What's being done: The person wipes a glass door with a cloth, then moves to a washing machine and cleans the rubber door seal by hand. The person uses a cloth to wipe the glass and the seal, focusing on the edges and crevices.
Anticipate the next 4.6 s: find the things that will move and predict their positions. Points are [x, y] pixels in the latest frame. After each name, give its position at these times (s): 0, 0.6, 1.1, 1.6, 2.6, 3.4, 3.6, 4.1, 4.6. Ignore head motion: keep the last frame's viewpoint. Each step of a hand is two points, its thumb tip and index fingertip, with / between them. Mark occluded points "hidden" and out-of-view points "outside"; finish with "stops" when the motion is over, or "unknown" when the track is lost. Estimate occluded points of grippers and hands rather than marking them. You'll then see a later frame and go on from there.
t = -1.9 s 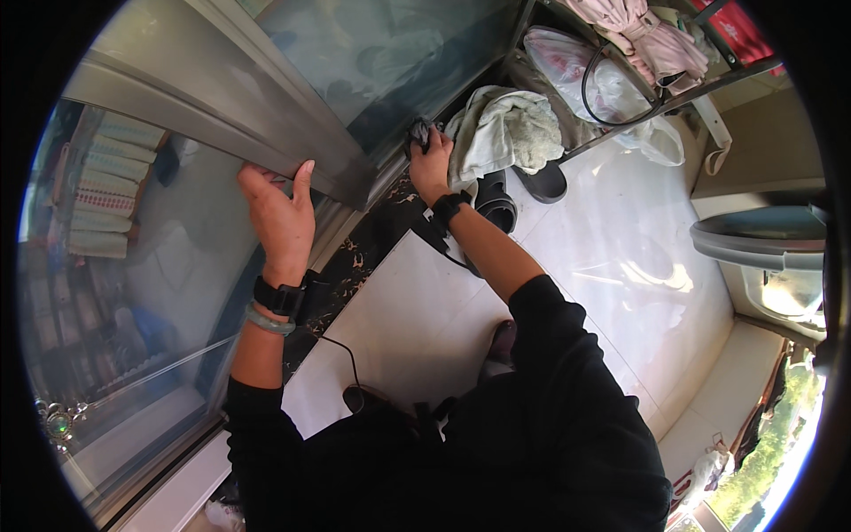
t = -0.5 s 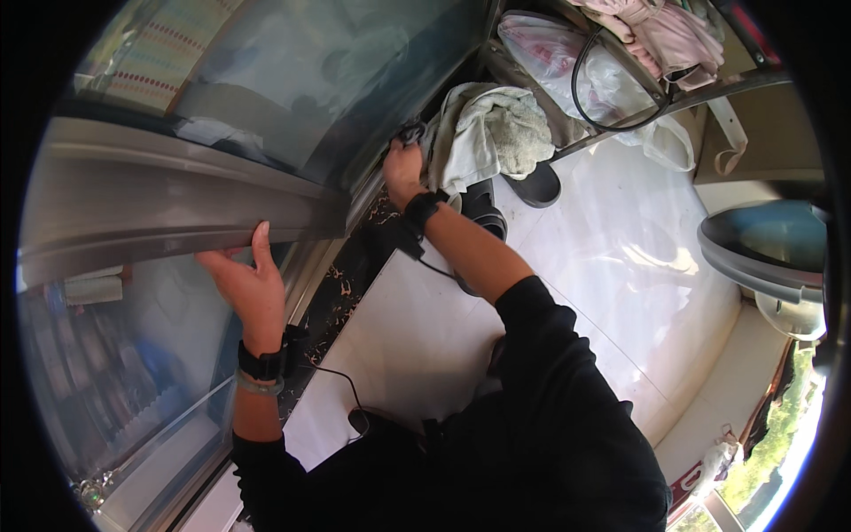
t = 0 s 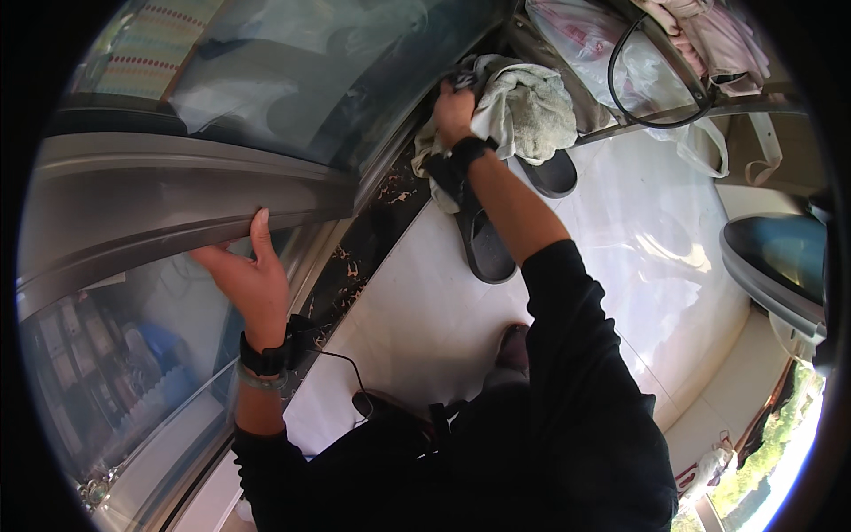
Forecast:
dark gray cleaning cloth: [461, 81] [415, 129] [332, 178] [210, 150] [344, 183] [356, 195] [351, 196] [328, 207] [272, 303]
left hand: [261, 212]/[201, 210] [266, 202]/[214, 208] [268, 199]/[220, 209] [237, 218]/[220, 203] [276, 235]/[267, 214] [366, 205]/[351, 196] [360, 203]/[359, 194] [341, 219]/[322, 207] [277, 305]/[261, 306]
right hand: [440, 79]/[442, 87] [394, 135]/[395, 141] [315, 192]/[315, 194] [228, 190]/[227, 151] [373, 203]/[345, 184] [383, 234]/[377, 220] [380, 230]/[377, 214] [354, 234]/[341, 206] [343, 302]/[328, 295]

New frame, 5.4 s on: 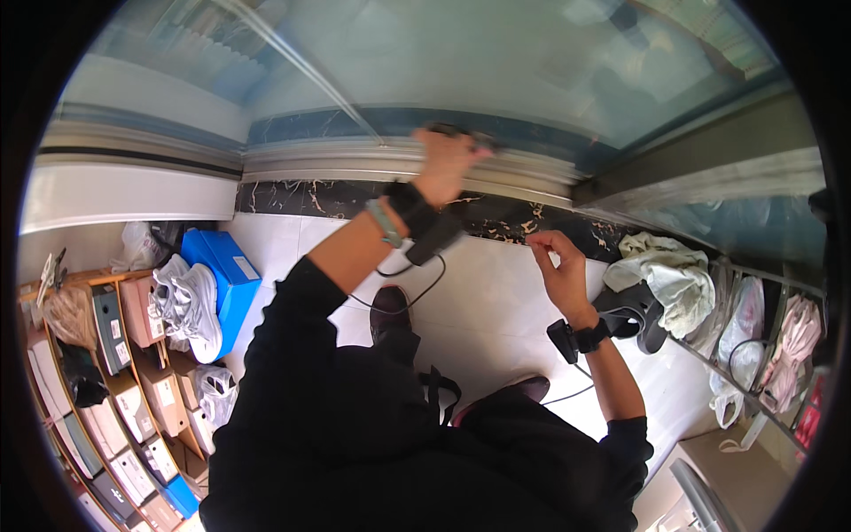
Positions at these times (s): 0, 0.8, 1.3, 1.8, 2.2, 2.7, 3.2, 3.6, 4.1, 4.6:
dark gray cleaning cloth: [456, 136] [451, 138] [443, 133] [530, 167] [578, 180] [368, 114] [338, 143] [325, 143] [513, 171] [644, 298]
left hand: [468, 142]/[470, 151] [447, 156]/[441, 136] [462, 145]/[449, 125] [517, 181]/[530, 175] [556, 182]/[569, 178] [374, 129]/[369, 114] [335, 144]/[323, 144] [329, 143]/[317, 145] [508, 162]/[516, 165] [636, 292]/[662, 285]
right hand: [534, 246]/[531, 239] [519, 249]/[516, 244] [536, 258]/[534, 252] [544, 266]/[543, 259] [590, 244]/[594, 229] [561, 184]/[557, 146] [540, 193]/[530, 159] [541, 200]/[530, 169] [521, 192]/[540, 155] [707, 413]/[736, 419]

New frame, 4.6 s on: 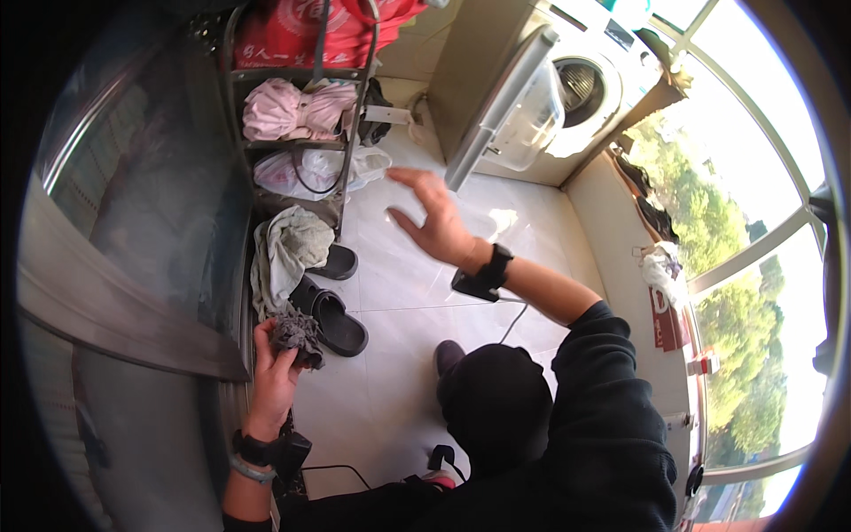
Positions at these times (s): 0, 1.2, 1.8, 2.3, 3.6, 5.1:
dark gray cleaning cloth: [296, 335] [529, 200] [560, 48] [545, 46] [536, 47] [541, 97]
round washing machine door: [512, 113] [512, 113] [518, 93] [516, 104] [514, 98] [522, 88]
left hand: [292, 347]/[282, 317] [436, 170]/[402, 167] [542, 65]/[528, 32] [538, 77]/[521, 41] [547, 70]/[519, 38] [531, 61]/[513, 41]
right hand: [394, 220]/[391, 181] [528, 207]/[523, 184] [562, 51]/[567, 51] [545, 47]/[548, 48] [541, 51]/[541, 50] [536, 95]/[535, 93]

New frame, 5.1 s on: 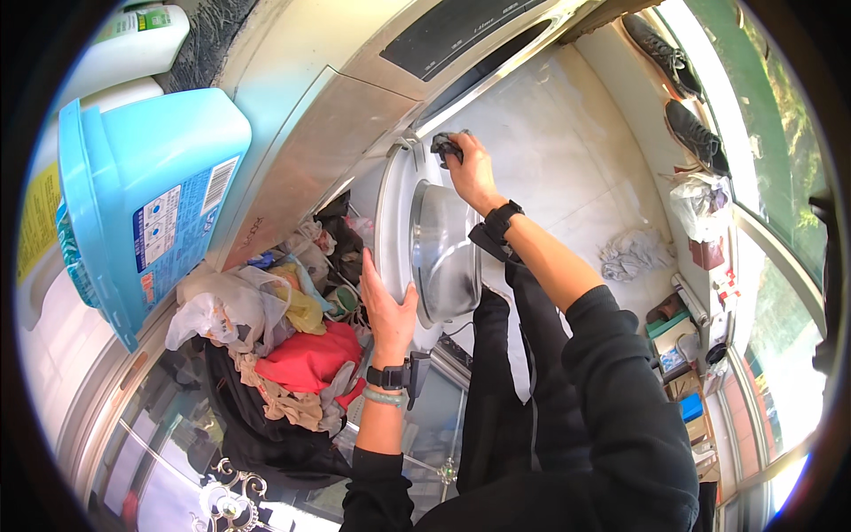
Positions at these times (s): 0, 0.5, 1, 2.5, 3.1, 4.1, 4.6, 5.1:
dark gray cleaning cloth: [445, 146] [403, 142] [470, 141] [416, 112] [420, 101] [535, 131] [477, 55] [456, 47]
left hand: [409, 286]/[364, 250] [409, 285]/[364, 250] [439, 245]/[375, 200] [411, 69]/[314, 12] [427, 71]/[314, 7] [528, 125]/[495, 108] [433, 52]/[427, 41] [426, 42]/[410, 41]
right hand: [438, 162]/[433, 147] [416, 148]/[410, 144] [478, 134]/[480, 124] [420, 123]/[410, 121] [431, 101]/[412, 86] [539, 127]/[535, 118] [479, 66]/[484, 45] [470, 59]/[468, 42]

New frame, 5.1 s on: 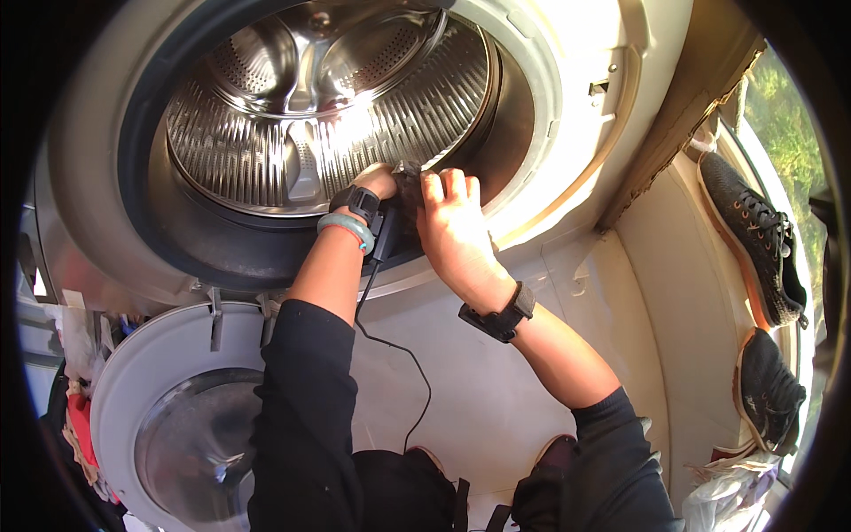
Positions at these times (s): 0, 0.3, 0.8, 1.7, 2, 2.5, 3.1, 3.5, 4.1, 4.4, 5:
dark gray cleaning cloth: [408, 184] [409, 184] [410, 189] [403, 171] [419, 171] [399, 217] [249, 243] [283, 221] [257, 244] [335, 236] [244, 233]
left hand: [403, 179]/[392, 175] [399, 184]/[391, 176] [361, 127]/[366, 124] [580, 238]/[591, 213] [602, 259]/[604, 223] [342, 266]/[318, 258] [290, 299]/[276, 276] [293, 301]/[278, 274] [298, 300]/[279, 275] [290, 288]/[265, 276] [309, 265]/[282, 273]
right hand: [428, 212]/[430, 178] [429, 210]/[433, 186] [433, 212]/[435, 190] [415, 197]/[414, 168] [417, 209]/[415, 174] [420, 226]/[407, 215] [241, 236]/[220, 210] [293, 219]/[271, 206] [257, 237]/[232, 229] [332, 216]/[322, 219] [233, 230]/[224, 201]

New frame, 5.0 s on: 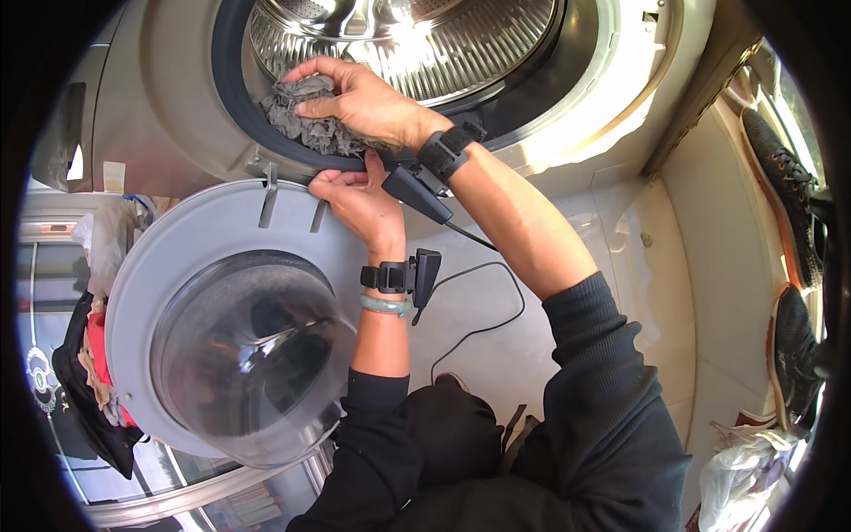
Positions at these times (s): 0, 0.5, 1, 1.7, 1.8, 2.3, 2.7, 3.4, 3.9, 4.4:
dark gray cleaning cloth: [308, 117] [405, 147] [367, 154] [437, 181] [401, 142] [368, 166] [366, 162] [383, 167] [381, 163] [447, 163]
left hand: [367, 160]/[338, 168] [370, 171]/[343, 167] [377, 174]/[343, 167] [360, 172]/[348, 168] [360, 173]/[348, 168] [365, 173]/[344, 164] [367, 176]/[346, 166] [366, 177]/[344, 166] [366, 176]/[343, 166] [405, 152]/[362, 163]
right hand: [298, 112]/[290, 88] [410, 139]/[390, 134] [374, 160]/[356, 148] [419, 173]/[400, 161] [388, 142]/[373, 127] [384, 176]/[363, 167] [381, 174]/[350, 157] [381, 168]/[369, 154] [388, 164]/[377, 152] [453, 165]/[448, 156]

